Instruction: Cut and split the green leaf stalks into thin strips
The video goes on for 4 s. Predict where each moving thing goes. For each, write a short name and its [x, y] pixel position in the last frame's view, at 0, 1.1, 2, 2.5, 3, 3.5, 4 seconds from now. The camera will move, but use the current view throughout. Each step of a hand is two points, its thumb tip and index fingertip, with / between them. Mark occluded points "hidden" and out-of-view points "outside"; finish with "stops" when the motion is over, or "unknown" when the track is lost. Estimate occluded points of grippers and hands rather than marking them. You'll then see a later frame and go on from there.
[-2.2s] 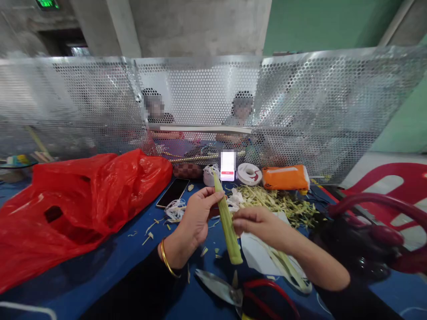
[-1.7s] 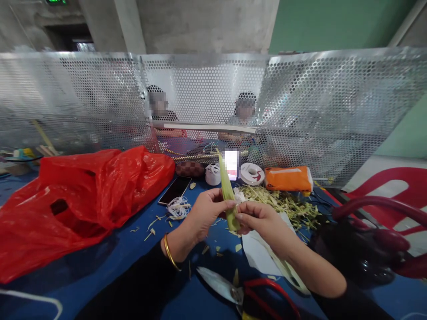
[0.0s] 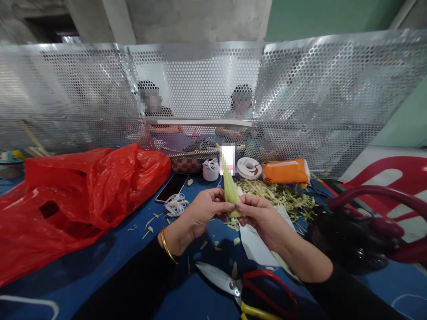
green leaf stalk: [230, 188] [228, 188] [236, 194] [236, 200] [238, 203] [234, 201] [234, 211]
left hand: [240, 208]/[235, 201] [240, 205]/[234, 199] [240, 211]/[242, 208] [243, 204]/[243, 205] [245, 210]/[244, 210] [240, 201]/[240, 205] [243, 201]/[238, 207]
right hand: [235, 205]/[238, 209] [237, 205]/[237, 207] [238, 206]/[232, 206] [235, 203]/[234, 208] [239, 197]/[239, 206] [242, 199]/[243, 208] [236, 200]/[234, 209]

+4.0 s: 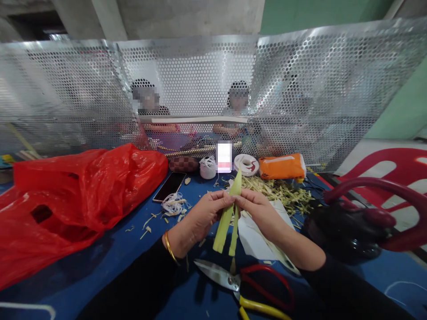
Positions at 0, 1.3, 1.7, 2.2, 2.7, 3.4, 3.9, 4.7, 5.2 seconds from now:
green leaf stalk: [230, 208] [226, 215] [214, 215] [211, 211] [222, 215] [225, 197] [230, 189] stops
left hand: [238, 198]/[234, 204] [238, 194]/[238, 204] [229, 190]/[222, 197] [223, 189]/[219, 194] [227, 194]/[224, 192] [232, 192]/[226, 194] [239, 200]/[231, 202] [241, 207]/[232, 203] [238, 203]/[232, 202]
right hand: [231, 197]/[230, 206] [236, 193]/[238, 205] [240, 195]/[244, 204] [273, 172]/[282, 184] [257, 199]/[264, 203] [229, 208]/[233, 213] [235, 198]/[238, 203] [230, 200]/[234, 206] [232, 197]/[236, 206]

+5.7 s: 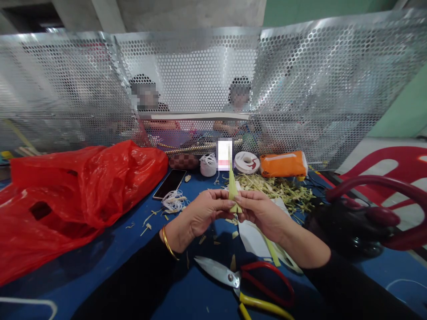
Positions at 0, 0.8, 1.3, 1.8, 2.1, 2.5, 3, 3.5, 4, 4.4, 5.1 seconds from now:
green leaf stalk: [233, 188] [232, 187] [231, 188] [232, 189] [231, 188] [232, 187] [232, 190] [229, 187] [232, 188] [233, 189] [239, 199]
left hand: [239, 205]/[236, 202] [239, 206]/[236, 202] [237, 204]/[235, 201] [236, 200]/[235, 199] [239, 200]/[242, 202] [237, 198]/[235, 200] [239, 199]/[237, 203] [235, 201]/[238, 205] [234, 204]/[234, 205] [233, 207]/[234, 207] [234, 195]/[229, 202]
right hand: [233, 198]/[234, 205] [232, 199]/[238, 207] [234, 193]/[235, 201] [232, 195]/[236, 206] [232, 195]/[239, 208] [232, 193]/[243, 208] [232, 195]/[242, 210] [234, 197]/[235, 204] [237, 195]/[242, 203] [237, 188]/[236, 198] [235, 200]/[232, 204]

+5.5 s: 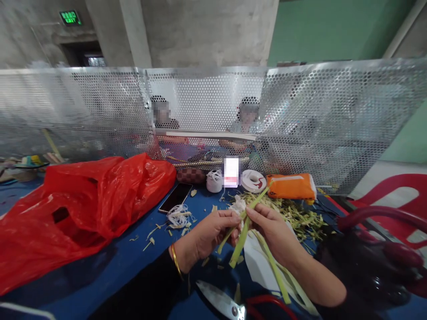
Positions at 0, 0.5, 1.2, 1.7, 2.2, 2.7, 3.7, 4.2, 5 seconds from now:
green leaf stalk: [246, 226] [250, 236] [243, 237] [258, 234] [275, 217] [280, 228] outside outside outside
bunch of thin leaf strips: [276, 268] [276, 268] [276, 268] [276, 268] [276, 268] [276, 268] [276, 268] [276, 268] [277, 289]
narrow green leaf strip: [225, 238] [221, 237] [224, 254] [209, 233] [205, 222] [189, 216] [146, 243] stops
left hand: [243, 219]/[241, 227] [241, 212]/[236, 223] [245, 215]/[241, 230] [231, 203]/[223, 213] [220, 196]/[216, 206] [197, 208]/[194, 204] outside [233, 291]/[231, 311] [241, 303]/[242, 318]
right hand: [246, 208]/[247, 219] [245, 211]/[247, 223] [239, 215]/[243, 229] [245, 212]/[246, 224] [271, 193]/[270, 203] [283, 201]/[274, 205] outside [297, 267]/[297, 267] [292, 272]/[294, 280]

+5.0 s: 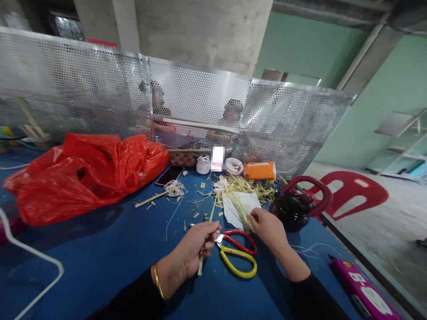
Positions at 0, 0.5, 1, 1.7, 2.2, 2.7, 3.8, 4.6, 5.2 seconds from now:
bunch of thin leaf strips: [240, 211] [243, 207] [235, 203] [214, 223] [217, 226] [220, 228] [209, 227] stops
left hand: [220, 221]/[220, 230] [220, 223]/[220, 230] [210, 214]/[217, 215] [214, 213]/[220, 212] [218, 217]/[226, 215] [221, 222]/[227, 221] [207, 209]/[210, 208] [210, 213]/[211, 212] [214, 216]/[215, 214]
right hand: [252, 215]/[252, 220] [256, 214]/[253, 218] [245, 212]/[240, 217] [219, 239]/[219, 252] [220, 239]/[218, 252] [221, 238]/[223, 260] [218, 256]/[229, 260] [217, 254]/[227, 256] [209, 266]/[222, 256]

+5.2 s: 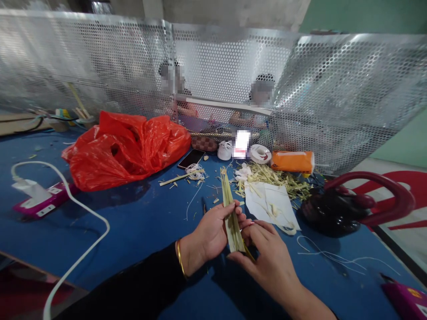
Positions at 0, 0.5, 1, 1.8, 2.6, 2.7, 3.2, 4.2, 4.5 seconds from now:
green leaf stalk: [230, 216] [239, 211] [255, 221] [239, 247] [235, 248] [233, 251] [239, 249] [221, 242] [227, 248]
bunch of thin leaf strips: [232, 216] [239, 211] [255, 221] [239, 247] [235, 248] [233, 251] [239, 249] [221, 242] [227, 248]
left hand: [235, 204]/[237, 202] [249, 213]/[246, 221] [258, 225]/[252, 240] [267, 228]/[262, 240] [264, 232]/[257, 237] [263, 232]/[260, 239] [263, 220]/[261, 227] [233, 204]/[235, 208] [238, 207]/[239, 212]
right hand: [228, 252]/[243, 246] [262, 219]/[256, 216] [267, 215]/[265, 211] [262, 224]/[264, 231] [260, 223]/[259, 227] [259, 224]/[260, 231] [271, 213]/[261, 213] [242, 241]/[236, 234] [241, 256]/[226, 239]

